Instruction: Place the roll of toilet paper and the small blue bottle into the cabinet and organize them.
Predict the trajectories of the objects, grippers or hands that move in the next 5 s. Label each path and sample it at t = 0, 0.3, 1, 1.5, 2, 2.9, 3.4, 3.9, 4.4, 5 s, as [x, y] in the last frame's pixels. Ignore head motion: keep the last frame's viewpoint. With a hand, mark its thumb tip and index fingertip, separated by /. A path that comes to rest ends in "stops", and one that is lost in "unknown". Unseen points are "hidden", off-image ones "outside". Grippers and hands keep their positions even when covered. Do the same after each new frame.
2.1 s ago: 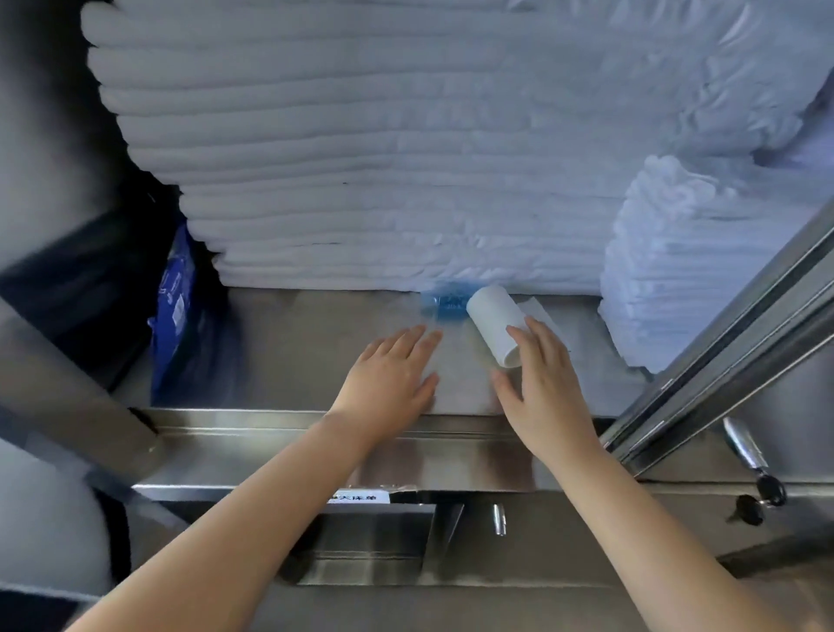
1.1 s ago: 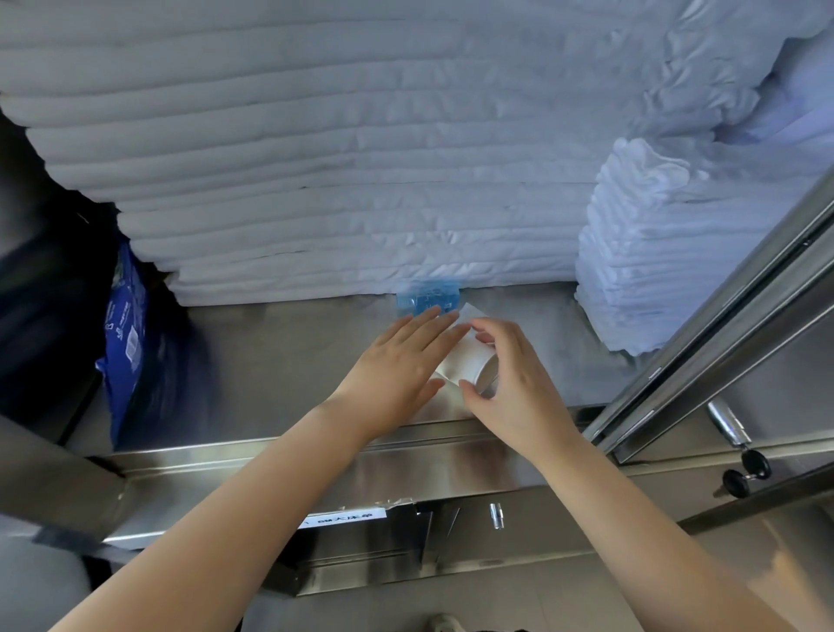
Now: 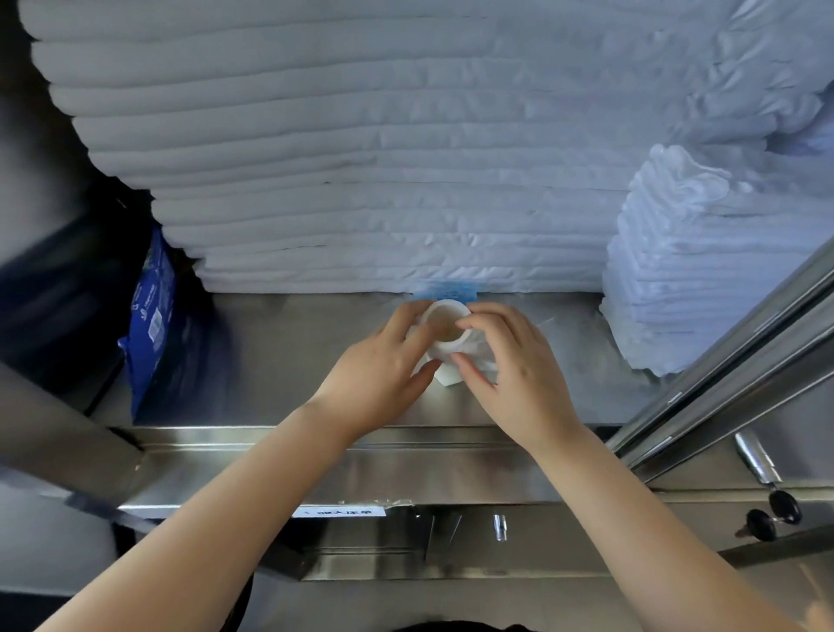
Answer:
white toilet paper roll: [448, 335] [438, 342] [441, 341] [437, 337] [446, 344] [437, 357] [438, 349] [437, 348] [436, 347] [438, 355]
left hand: [434, 362]/[444, 320] [428, 347]/[444, 316] [436, 354]/[429, 324] [444, 357]/[426, 326] [445, 346]/[430, 343] [443, 347]/[440, 335] [446, 336]/[432, 320] [458, 342]/[435, 328] [440, 352]/[421, 329] [439, 346]/[426, 334]
right hand: [454, 350]/[462, 323] [457, 351]/[462, 326] [474, 349]/[478, 340] [495, 351]/[501, 356] [497, 319]/[493, 313] [472, 323]/[460, 314] [460, 333]/[455, 323] [461, 342]/[456, 325] [461, 340]/[458, 311] [442, 343]/[447, 335]

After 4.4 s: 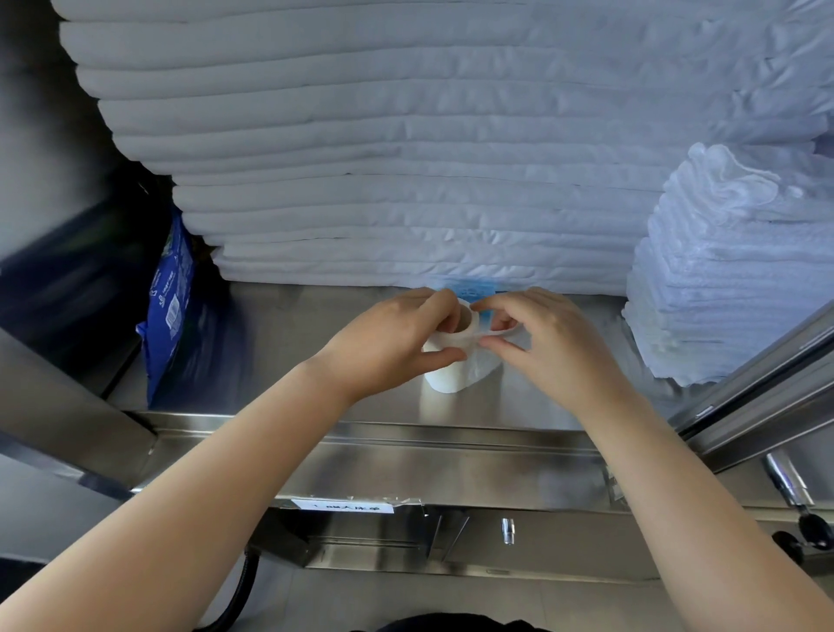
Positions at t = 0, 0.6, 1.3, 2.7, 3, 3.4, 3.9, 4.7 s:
white toilet paper roll: [453, 347] [455, 355] [449, 355] [436, 361] [438, 347] [419, 335] [363, 275] [366, 276]
small blue bottle: [472, 291] [472, 291] [472, 291] [472, 291] [472, 291] [472, 291] [472, 291] [451, 302]
left hand: [457, 351]/[439, 328] [457, 346]/[444, 333] [450, 350]/[444, 336] [435, 352]/[434, 341] [428, 356]/[428, 313] [439, 354]/[411, 293] [376, 294]/[347, 237] [368, 301]/[336, 246]
right hand: [479, 341]/[478, 311] [460, 343]/[465, 335] [459, 341]/[464, 330] [463, 339]/[456, 328] [454, 339]/[458, 332] [427, 329]/[432, 324] [371, 269]/[372, 263] [468, 312]/[470, 281]

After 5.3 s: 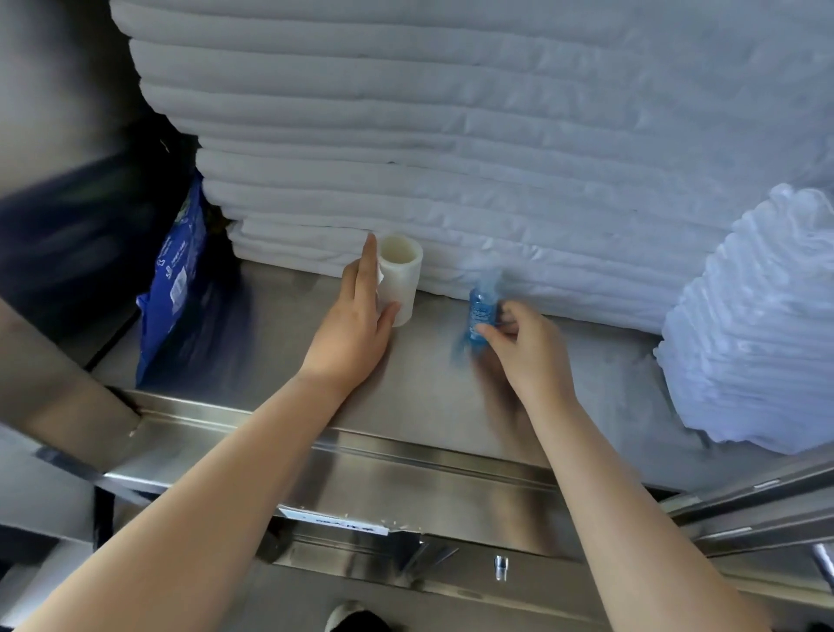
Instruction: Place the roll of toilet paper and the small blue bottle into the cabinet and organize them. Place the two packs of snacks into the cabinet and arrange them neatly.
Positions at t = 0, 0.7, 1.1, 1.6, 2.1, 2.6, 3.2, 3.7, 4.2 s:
small blue bottle: [483, 311] [480, 318] [477, 311] [472, 303] [470, 302] [445, 296] [437, 297] [429, 297] [429, 297]
left hand: [391, 303]/[366, 235] [393, 307]/[372, 237] [404, 311]/[383, 247] [404, 312]/[383, 248] [400, 323]/[375, 255] [420, 348]/[395, 287] [274, 316]/[268, 256] [154, 330]/[107, 260] [188, 339]/[189, 311]
right hand: [479, 327]/[485, 315] [468, 320]/[498, 300] [465, 322]/[499, 298] [459, 317]/[492, 292] [462, 319]/[480, 304] [434, 310]/[453, 297] [378, 304]/[380, 272] [212, 322]/[180, 264] [215, 316]/[202, 297]

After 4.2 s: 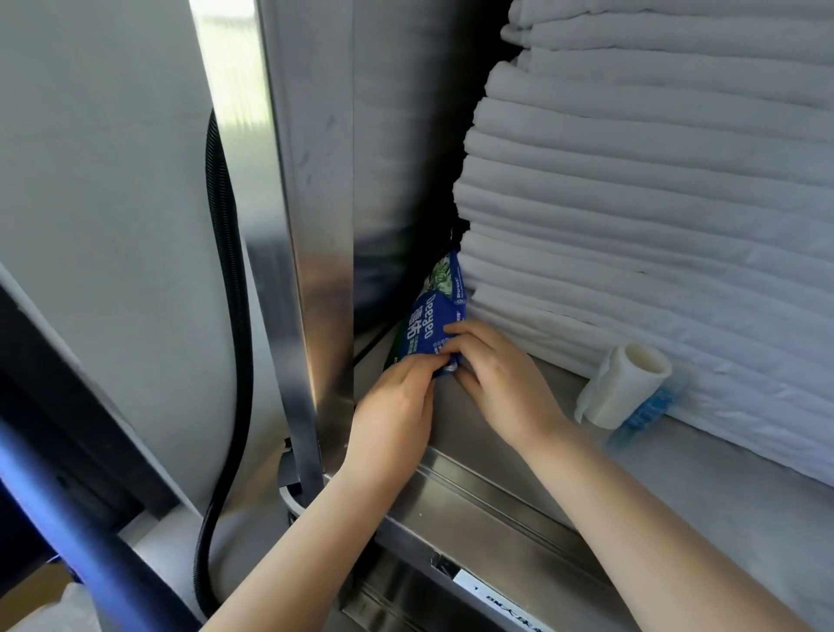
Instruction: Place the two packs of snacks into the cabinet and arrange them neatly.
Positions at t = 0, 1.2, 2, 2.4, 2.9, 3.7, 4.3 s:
blue Deeyeo packet: [433, 321] [454, 385] [457, 387] [449, 382] stops
left hand: [435, 382]/[441, 359] [473, 464]/[478, 415] [466, 406]/[461, 365] [461, 399]/[450, 356] [457, 376]/[440, 333] [455, 360]/[445, 326] [450, 365]/[439, 324]
right hand: [453, 367]/[448, 349] [548, 440]/[512, 417] [472, 444]/[482, 390] [479, 419]/[486, 367] [474, 404]/[492, 360] [482, 385]/[499, 353] [478, 383]/[489, 348]

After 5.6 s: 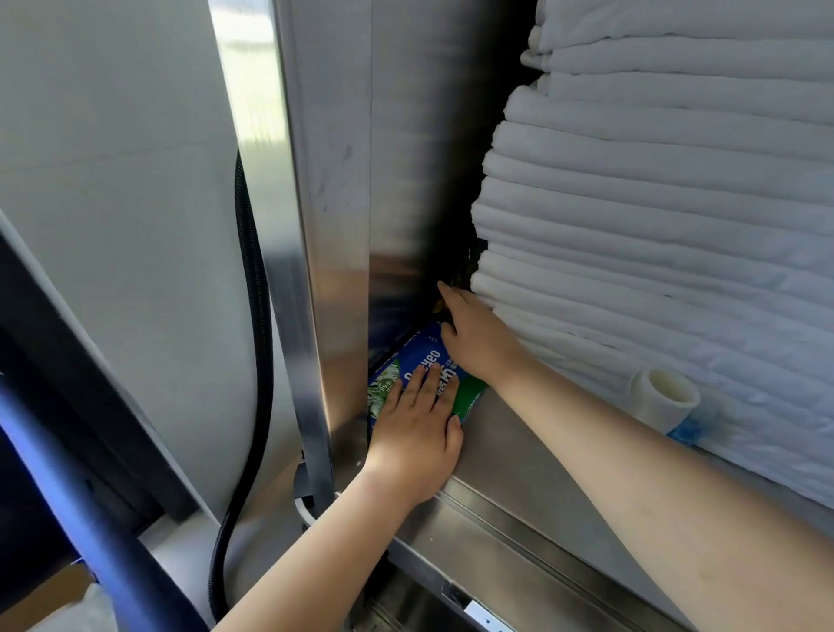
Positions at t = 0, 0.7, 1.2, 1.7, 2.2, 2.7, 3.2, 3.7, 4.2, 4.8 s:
blue Deeyeo packet: [427, 369] [422, 375] [432, 382] [427, 383] [425, 387] [427, 389] [423, 388] [427, 386] [440, 382] [438, 369]
green banana chips bag: [456, 285] [461, 280] [464, 277] [464, 273] [475, 314] [481, 319] [498, 322] [464, 331] [459, 329] [540, 372]
left hand: [454, 406]/[452, 360] [454, 409]/[452, 363] [445, 428]/[429, 403] [435, 438]/[423, 410] [434, 441]/[421, 405] [433, 443]/[423, 396] [434, 445]/[423, 402] [430, 450]/[413, 391] [433, 446]/[416, 396] [481, 381]/[474, 315]
right hand: [442, 318]/[440, 272] [439, 297]/[441, 269] [462, 302]/[452, 284] [458, 300]/[452, 279] [496, 354]/[482, 331] [502, 390]/[486, 359] [544, 389]/[525, 362] [485, 426]/[470, 394] [478, 425]/[466, 387] [591, 466]/[563, 427]

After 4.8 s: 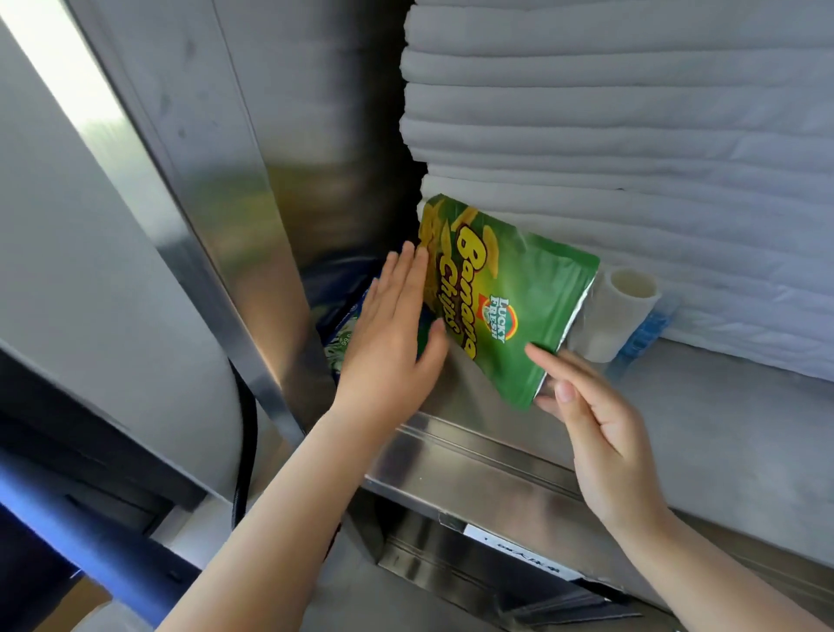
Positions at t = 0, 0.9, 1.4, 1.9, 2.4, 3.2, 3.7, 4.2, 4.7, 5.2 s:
green banana chips bag: [498, 295] [559, 291] [448, 347] [425, 352] [407, 331] [395, 316] [399, 321] [398, 334] hidden hidden
left hand: [440, 316]/[420, 247] [520, 188]/[515, 193] [411, 260]/[410, 265] [467, 402]/[441, 339] [451, 375]/[432, 315] [427, 352]/[408, 305] [423, 329]/[410, 291] [485, 401]/[480, 367] unknown
right hand: [558, 379]/[527, 346] [690, 260]/[647, 243] [471, 391]/[472, 337] [452, 402]/[450, 337] [442, 350]/[441, 303] [425, 328]/[422, 289] [441, 324]/[438, 289] [544, 438]/[532, 391] unknown

